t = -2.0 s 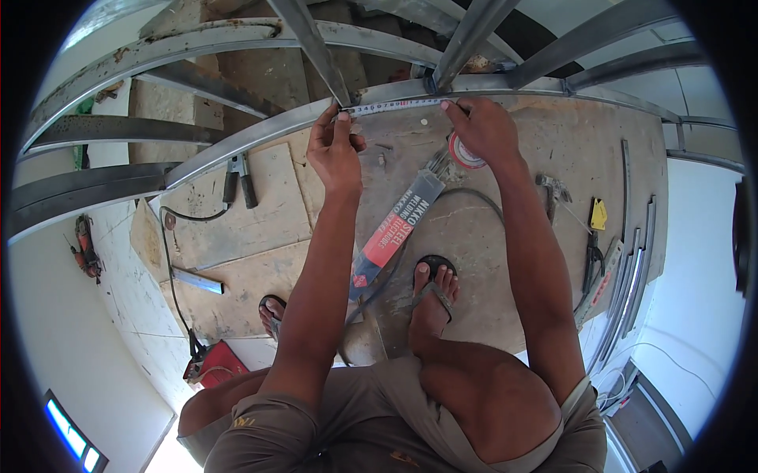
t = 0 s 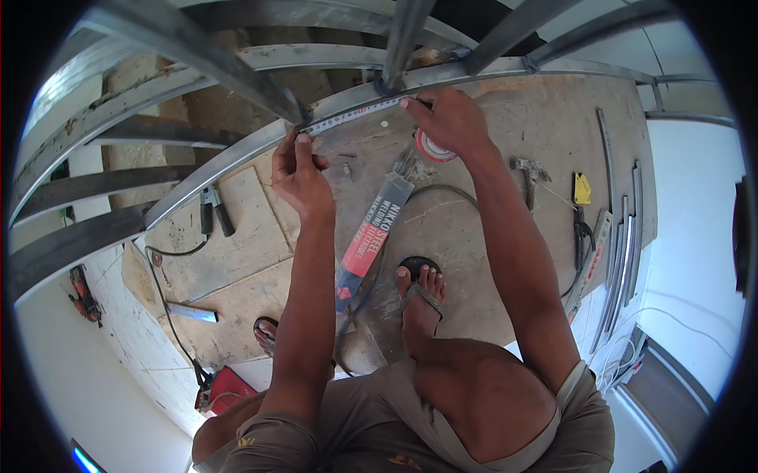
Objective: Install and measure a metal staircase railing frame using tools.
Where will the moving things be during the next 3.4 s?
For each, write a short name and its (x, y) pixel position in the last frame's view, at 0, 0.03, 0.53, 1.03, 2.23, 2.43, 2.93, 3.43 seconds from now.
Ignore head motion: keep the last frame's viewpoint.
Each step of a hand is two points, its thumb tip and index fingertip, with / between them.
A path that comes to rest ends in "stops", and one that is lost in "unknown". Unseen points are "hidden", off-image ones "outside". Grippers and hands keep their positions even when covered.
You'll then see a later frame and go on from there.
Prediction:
red and white tape measure: (434, 143) (437, 145) (496, 133) (493, 123) (549, 119) (546, 112) (542, 112) (539, 112)
left hand: (309, 136)/(303, 129) (311, 139)/(304, 132) (391, 98)/(382, 93) (385, 97)/(377, 95) (472, 76)/(460, 74) (471, 78)/(461, 77) stops
right hand: (410, 103)/(423, 109) (413, 105)/(425, 111) (483, 90)/(489, 101) (480, 82)/(484, 87) (541, 82)/(544, 95) (538, 75)/(540, 87) stops

